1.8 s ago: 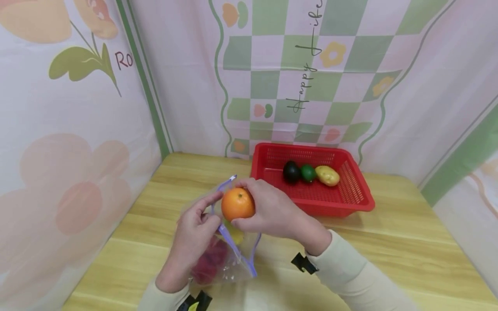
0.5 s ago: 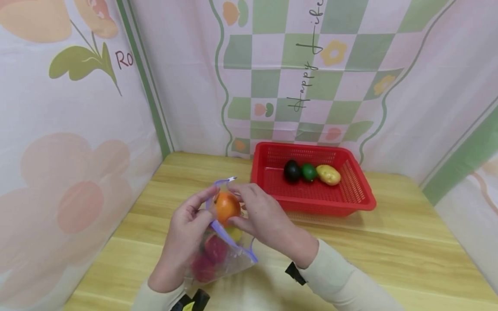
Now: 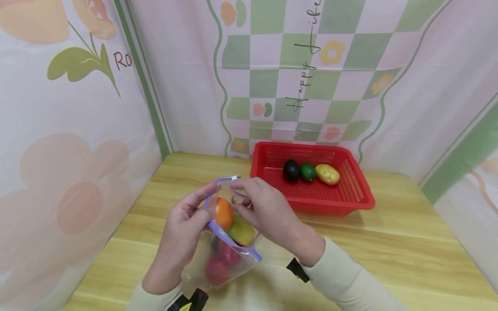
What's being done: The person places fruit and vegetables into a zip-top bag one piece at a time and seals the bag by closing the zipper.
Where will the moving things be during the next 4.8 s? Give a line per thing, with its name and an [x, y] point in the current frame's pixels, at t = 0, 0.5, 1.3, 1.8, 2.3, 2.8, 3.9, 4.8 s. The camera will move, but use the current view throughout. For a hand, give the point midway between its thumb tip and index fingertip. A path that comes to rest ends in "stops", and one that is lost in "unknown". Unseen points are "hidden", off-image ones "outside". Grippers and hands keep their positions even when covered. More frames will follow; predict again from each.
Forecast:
orange: [223, 214] [219, 220] [207, 243] [207, 243] [206, 243] [208, 242] stops
right hand: [242, 200] [254, 188] [308, 154] [304, 163] [296, 170] [296, 174] [295, 184] [301, 186]

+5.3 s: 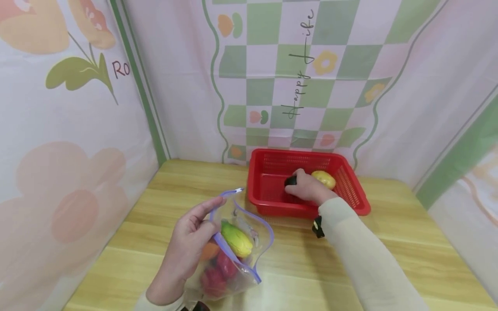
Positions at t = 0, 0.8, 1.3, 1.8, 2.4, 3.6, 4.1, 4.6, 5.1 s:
dark avocado: [291, 181] [286, 172] [265, 183] [242, 221] [234, 222] [227, 216] stops
right hand: [301, 182] [294, 171] [273, 185] [252, 221] [244, 222] [267, 194] [309, 162] [315, 167] [309, 174]

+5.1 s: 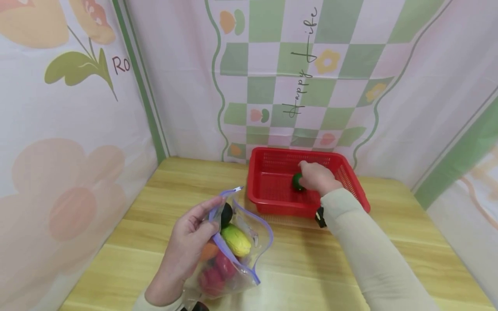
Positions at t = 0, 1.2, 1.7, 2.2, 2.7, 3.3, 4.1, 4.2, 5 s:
green lime: [298, 181] [296, 182] [297, 183] [298, 189] [301, 189] [297, 178] [280, 172] [278, 174] [249, 227]
right hand: [310, 173] [306, 185] [306, 185] [308, 196] [311, 196] [302, 180] [283, 169] [280, 171] [249, 225]

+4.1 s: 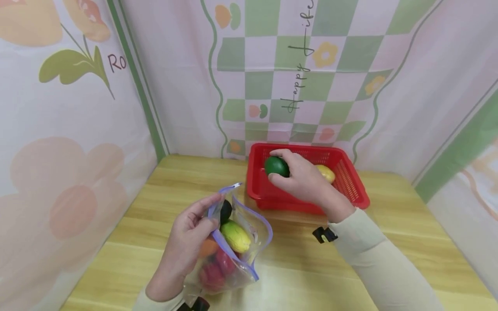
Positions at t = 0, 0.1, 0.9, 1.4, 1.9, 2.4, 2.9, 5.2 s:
green lime: [276, 168] [274, 169] [242, 223] [240, 232] [222, 270] stops
right hand: [281, 165] [278, 167] [247, 222] [246, 230] [248, 233] [249, 228] [260, 210] unknown

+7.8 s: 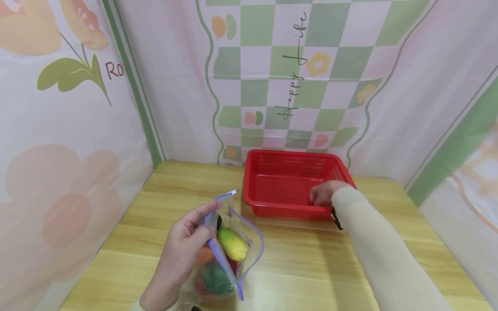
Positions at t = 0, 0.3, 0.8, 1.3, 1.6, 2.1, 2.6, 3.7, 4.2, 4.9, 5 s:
yellow potato: hidden hidden [304, 180] [272, 184] [253, 202] [238, 236] [232, 233] [226, 224] stops

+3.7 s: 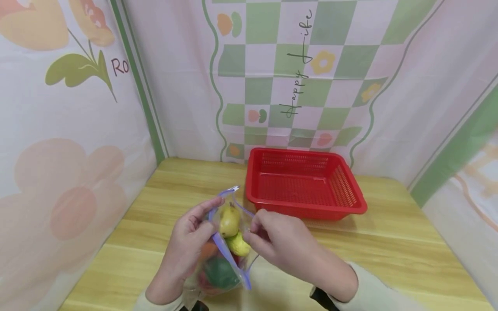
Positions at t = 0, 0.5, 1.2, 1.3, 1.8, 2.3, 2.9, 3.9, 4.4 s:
clear zip-top bag: [226, 247] [229, 247] [228, 247] [227, 247] [234, 248] [240, 247] [244, 252] [259, 247] [268, 235]
orange: [209, 251] [209, 250] [208, 250] [209, 250] [216, 251] [227, 254] [230, 260] [251, 265] [264, 250]
dark avocado: hidden hidden hidden hidden hidden [208, 245] [212, 249] [227, 263] [237, 250]
green lime: [222, 272] [222, 273] [224, 274] [225, 274] [241, 266] [255, 260] [256, 267] [284, 263] [297, 242]
yellow potato: [230, 220] [230, 221] [229, 221] [229, 220] [227, 215] [228, 218] [231, 223] [234, 235] [242, 227]
left hand: [227, 212] [228, 211] [227, 209] [227, 208] [227, 203] [224, 197] [220, 188] [224, 198] [219, 200]
right hand: [260, 238] [262, 292] [269, 271] [271, 267] [280, 240] [287, 226] [285, 231] [316, 224] [341, 214]

